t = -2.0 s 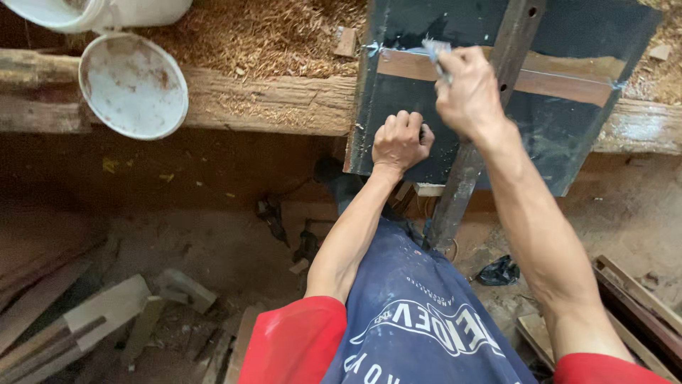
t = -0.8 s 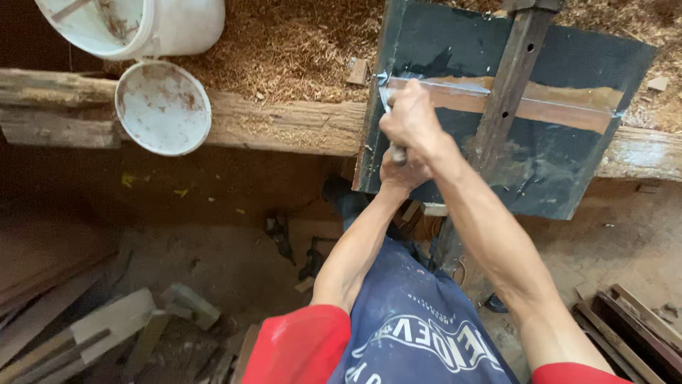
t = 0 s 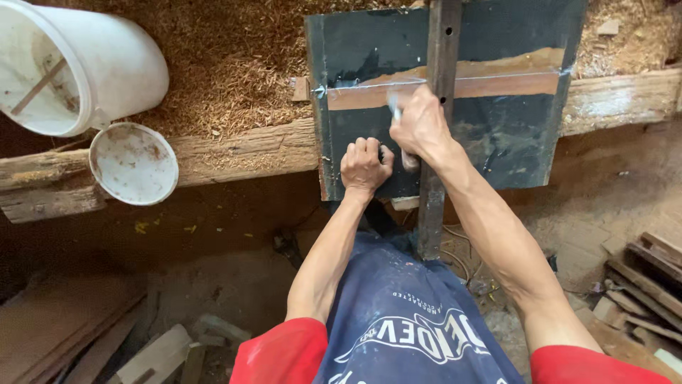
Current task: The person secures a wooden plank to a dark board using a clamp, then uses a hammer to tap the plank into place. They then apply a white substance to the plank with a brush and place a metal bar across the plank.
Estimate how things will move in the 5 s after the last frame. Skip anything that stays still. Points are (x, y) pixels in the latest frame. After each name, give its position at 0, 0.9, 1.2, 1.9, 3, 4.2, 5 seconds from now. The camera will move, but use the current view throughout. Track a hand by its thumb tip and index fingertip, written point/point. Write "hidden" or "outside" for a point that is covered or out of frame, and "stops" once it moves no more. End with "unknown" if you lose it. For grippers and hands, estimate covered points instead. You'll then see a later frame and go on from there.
metal putty knife: (402, 129) (467, 107) (462, 87) (527, 109) (480, 166) (126, 88) (401, 152)
round white bucket lid: (133, 163) (133, 163) (133, 163) (133, 163) (133, 163) (197, 176) (111, 101)
left hand: (382, 146)/(375, 149) (379, 145)/(371, 150) (379, 145)/(372, 150) (380, 147)/(373, 152) (380, 140)/(372, 142) (215, 197)/(219, 204) (118, 144)/(133, 141)
right hand: (400, 116)/(397, 109) (465, 124)/(462, 98) (466, 103)/(460, 93) (529, 105)/(526, 86) (491, 152)/(493, 141) (141, 101)/(132, 82) (397, 172)/(405, 151)

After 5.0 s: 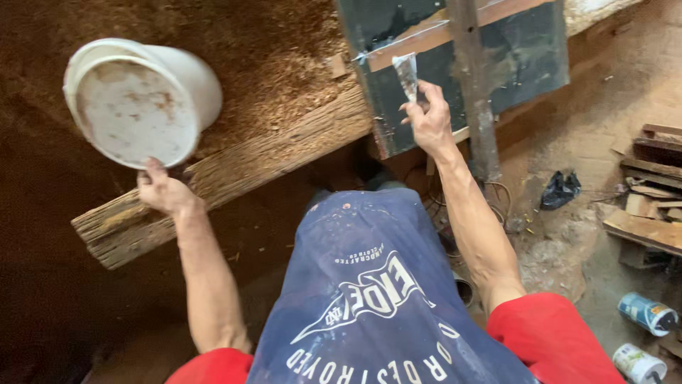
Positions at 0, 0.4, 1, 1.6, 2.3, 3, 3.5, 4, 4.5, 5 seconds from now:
metal putty knife: (408, 83) (422, 53) (418, 53) (384, 65) (417, 52) (484, 35) (502, 11) (523, 3) (504, 26) (475, 45)
round white bucket lid: (135, 112) (130, 107) (121, 113) (149, 89) stops
left hand: (146, 159)/(154, 157) (144, 144)/(111, 167) (132, 151)/(97, 181) (207, 168)/(198, 168) (346, 104)/(337, 106) (360, 94)/(338, 101) (362, 95)/(337, 99) (360, 103)/(335, 111) (364, 104)/(338, 108) (367, 99)/(344, 103)
right hand: (410, 102)/(410, 82) (433, 75)/(424, 49) (428, 69)/(419, 54) (392, 82)/(381, 64) (431, 74)/(418, 55) (496, 50)/(484, 32) (510, 30)/(501, 7) (526, 25)/outside (505, 18)/(503, 26) (482, 32)/(477, 30)

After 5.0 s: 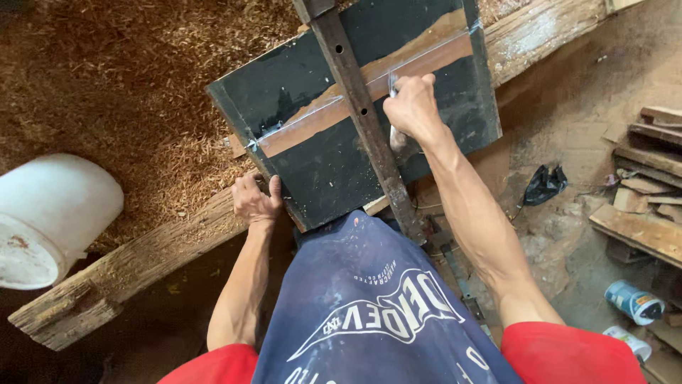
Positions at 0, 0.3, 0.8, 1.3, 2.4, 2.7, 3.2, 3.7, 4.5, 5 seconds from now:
metal putty knife: (395, 110) (325, 146) (250, 166) (207, 204) (270, 179) (276, 162) (390, 74) (397, 76) (410, 85) (465, 41)
right hand: (400, 97)/(398, 90) (355, 116)/(355, 101) (308, 124)/(311, 134) (272, 167)/(268, 152) (325, 147)/(316, 131) (328, 141)/(318, 123) (409, 92)/(403, 71) (408, 96)/(401, 78) (404, 69)/(408, 72) (442, 71)/(439, 56)

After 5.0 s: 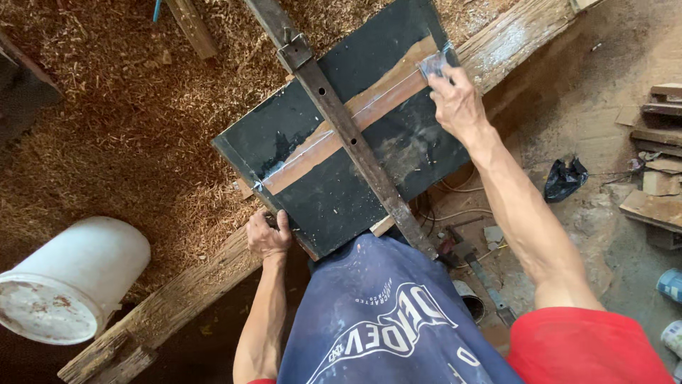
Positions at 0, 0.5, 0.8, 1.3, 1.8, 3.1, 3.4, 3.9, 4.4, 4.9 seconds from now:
metal putty knife: (435, 75) (423, 99) (440, 86) (351, 164) (277, 214) (172, 311) (181, 302) stops
dark board with wood stripe: (350, 126) (350, 126) (350, 126) (350, 126) (350, 126) (350, 126) (310, 161) (327, 156) (322, 138) (412, 51)
long metal bar clamp: (344, 128) (344, 128) (344, 128) (344, 128) (344, 128) (344, 128) (312, 161) (336, 133) (393, 130) (451, 146)
left hand: (282, 210)/(267, 213) (282, 207)/(267, 210) (284, 204)/(269, 205) (292, 199)/(274, 200) (300, 205)/(279, 203) (274, 272)/(267, 262) (284, 239)/(286, 236) (286, 235)/(284, 229) outside/(329, 340) (427, 198)/(420, 166)
right hand: (434, 92)/(429, 78) (424, 91)/(418, 81) (435, 73)/(433, 68) (359, 149)/(355, 131) (289, 190)/(288, 185) (211, 278)/(204, 262) (368, 262)/(385, 250) (382, 257)/(400, 238) (465, 295)/(464, 280) (483, 171)/(473, 192)

